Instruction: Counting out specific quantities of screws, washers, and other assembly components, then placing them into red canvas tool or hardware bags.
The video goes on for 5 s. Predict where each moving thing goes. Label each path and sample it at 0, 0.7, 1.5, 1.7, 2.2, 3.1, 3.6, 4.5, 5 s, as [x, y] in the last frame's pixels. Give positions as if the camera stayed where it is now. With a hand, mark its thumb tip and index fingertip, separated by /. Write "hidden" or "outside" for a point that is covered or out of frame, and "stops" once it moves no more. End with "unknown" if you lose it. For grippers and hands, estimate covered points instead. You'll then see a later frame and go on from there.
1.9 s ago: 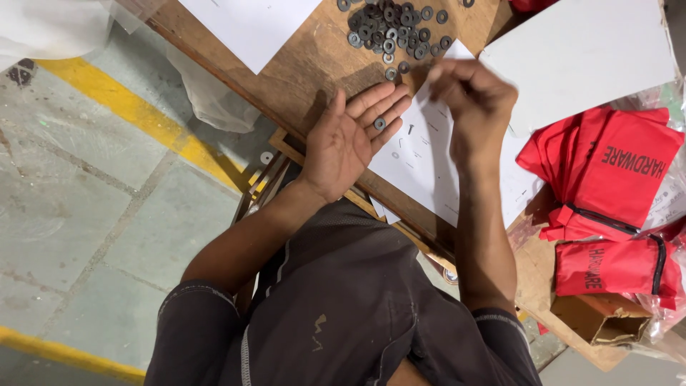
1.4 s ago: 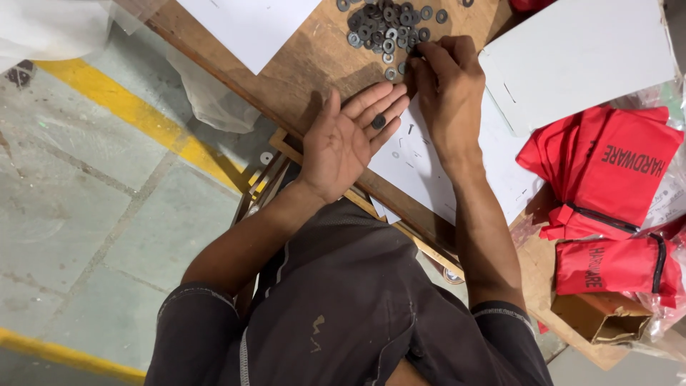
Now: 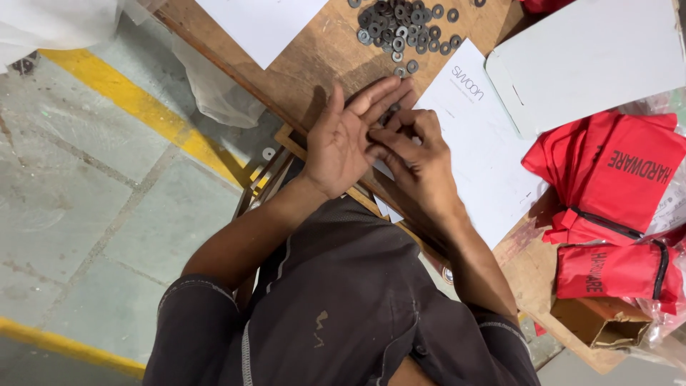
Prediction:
right hand: [383, 151]/[377, 134] [450, 51]/[452, 35] [459, 65]/[454, 52] [465, 48]/[464, 29] [470, 42]/[472, 28] [397, 100]/[390, 84] [372, 123]/[371, 107] [448, 51]/[450, 45] [426, 90]/[431, 85]

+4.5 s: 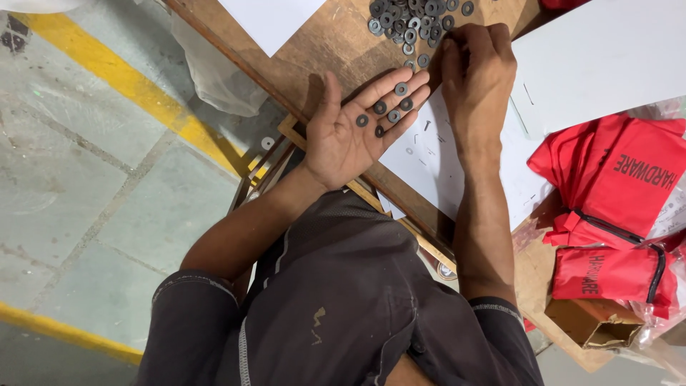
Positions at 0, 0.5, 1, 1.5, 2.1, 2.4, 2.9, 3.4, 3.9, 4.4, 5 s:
bunch of dark metal washers: [388, 112] [387, 110] [382, 113] [379, 118] [377, 117] [368, 119] [370, 120] [372, 121] [375, 124] [377, 134] [408, 148]
small bunch of three dark washers: hidden hidden hidden hidden hidden hidden [445, 89] [457, 105] [468, 122] [479, 138] [471, 154]
left hand: [324, 74]/[409, 69] [327, 73]/[408, 71] [319, 75]/[402, 73] [316, 80]/[400, 77] [310, 82]/[397, 76] [304, 89]/[387, 80] [306, 89]/[388, 78] [311, 91]/[394, 83] [312, 81]/[395, 83] [319, 94]/[395, 94] [339, 109]/[428, 106]
right hand: [454, 46]/[455, 39] [431, 85]/[436, 79] [439, 65]/[440, 50] [438, 60]/[436, 51] [418, 85]/[424, 68] [419, 78]/[436, 75] [455, 66]/[445, 69] [416, 81]/[424, 69] [484, 77]/[474, 104] [570, 148]/[500, 90] [559, 176]/[508, 109]

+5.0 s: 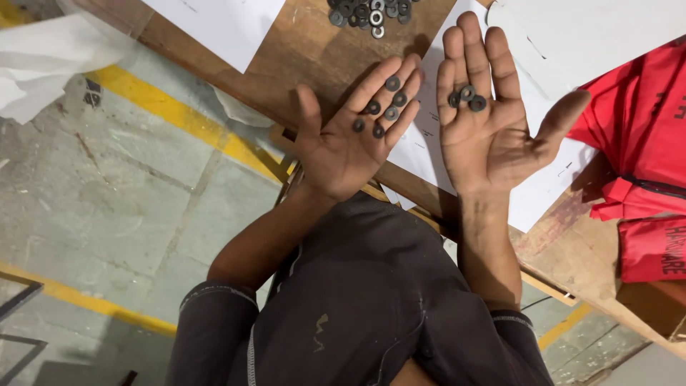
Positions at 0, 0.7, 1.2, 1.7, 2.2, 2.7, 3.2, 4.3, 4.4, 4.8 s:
bunch of dark metal washers: [383, 110] [392, 112] [391, 111] [394, 118] [503, 192] [595, 254] [642, 326] [536, 180] [544, 183] hidden
small bunch of three dark washers: [467, 99] [461, 114] [453, 115] hidden hidden hidden hidden hidden hidden hidden
red HARDWARE zipper pouch: [659, 129] [659, 129] [659, 129] [659, 129] [659, 129] [659, 129] outside [485, 129] [494, 131] [497, 125]
left hand: [297, 89]/[393, 59] [311, 90]/[403, 65] [309, 90]/[403, 58] [366, 76]/[421, 71] [553, 159]/[537, 161] outside outside [524, 181]/[553, 157] [529, 179]/[558, 154] [531, 177]/[557, 154]
right hand: [586, 95]/[494, 35] [571, 118]/[490, 56] [563, 118]/[478, 64] [448, 171]/[417, 94] [506, 142]/[479, 116] [615, 257]/[607, 243] [667, 337]/[670, 314] [585, 165]/[541, 165] [611, 168]/[540, 159] [599, 202]/[567, 168]

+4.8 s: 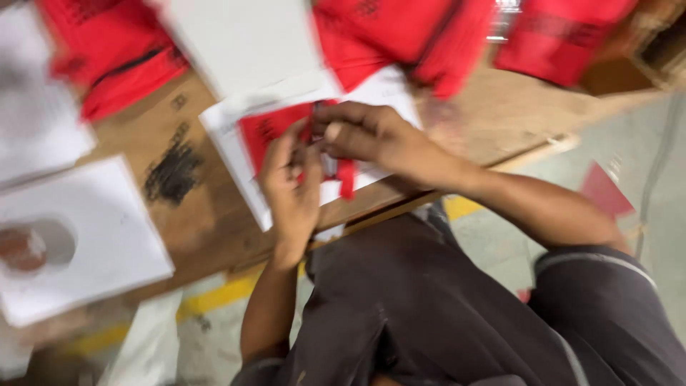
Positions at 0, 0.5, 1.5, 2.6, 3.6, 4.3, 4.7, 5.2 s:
red HARDWARE zipper pouch: [287, 137] [290, 159] [289, 141] [278, 151] [329, 129] [319, 125] stops
black hex key: hidden hidden [465, 125] [359, 120] hidden hidden hidden hidden
left hand: [315, 151]/[306, 124] [330, 155]/[317, 134] [326, 141]/[315, 120] [307, 155]/[292, 130] [365, 120]/[358, 98] stops
right hand: [336, 130]/[319, 124] [670, 14]/outside [472, 94]/[470, 97] [343, 123]/[338, 112] unknown

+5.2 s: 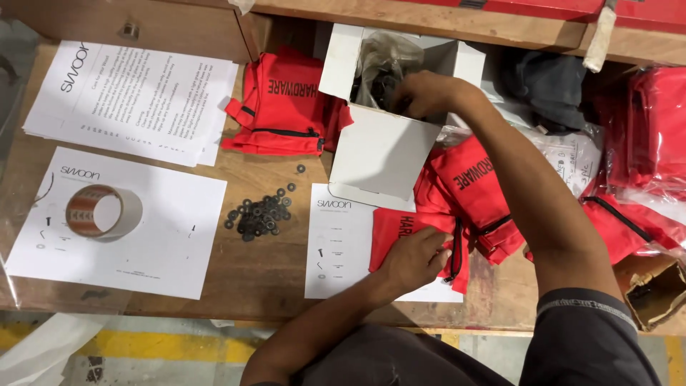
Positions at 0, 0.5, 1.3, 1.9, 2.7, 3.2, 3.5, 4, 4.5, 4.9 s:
clear crumpled plastic bag: [384, 64] [391, 55] [379, 69] [413, 66] [436, 77] [430, 86] [431, 82] [422, 81] [440, 93] [433, 87]
left hand: [445, 255]/[449, 238] [448, 255]/[452, 240] [448, 251]/[451, 236] [361, 50]/[369, 22] [399, 60]/[407, 47] [419, 32]/[419, 34] [416, 30]/[420, 24] [373, 66]/[383, 50] [428, 49]/[448, 37] [386, 76]/[391, 61]
right hand: [408, 112]/[392, 105] [389, 97]/[365, 75] [381, 65]/[377, 63] [434, 18]/[429, 16] [459, 46]/[453, 39] [436, 76]/[427, 46] [424, 77]/[418, 74] [437, 75]/[433, 73] [420, 114]/[437, 42] [431, 85]/[434, 75]

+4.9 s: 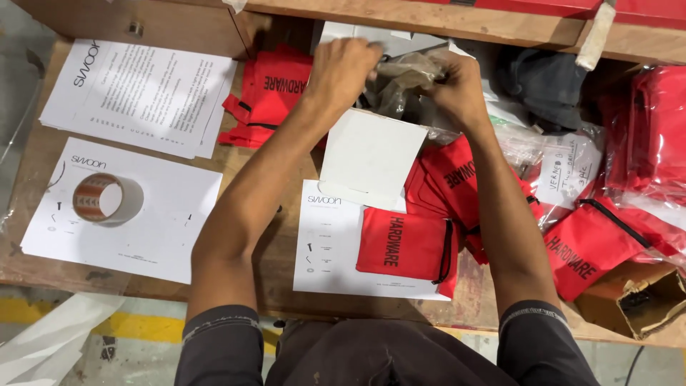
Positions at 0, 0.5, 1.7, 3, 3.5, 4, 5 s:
clear crumpled plastic bag: [407, 81] [444, 58] [658, 230] [508, 382] [516, 357] hidden hidden
left hand: [368, 75]/[372, 60] [421, 17]/outside [375, 160]/[370, 131] [383, 238]/[379, 222] [387, 232]/[390, 222] [365, 223]/[367, 215] [357, 220]/[357, 209]
right hand: [412, 82]/[414, 72] [417, 88]/[427, 58] [672, 261]/outside [558, 373]/[563, 369] [576, 193]/[573, 145] [399, 119]/[387, 76] unknown

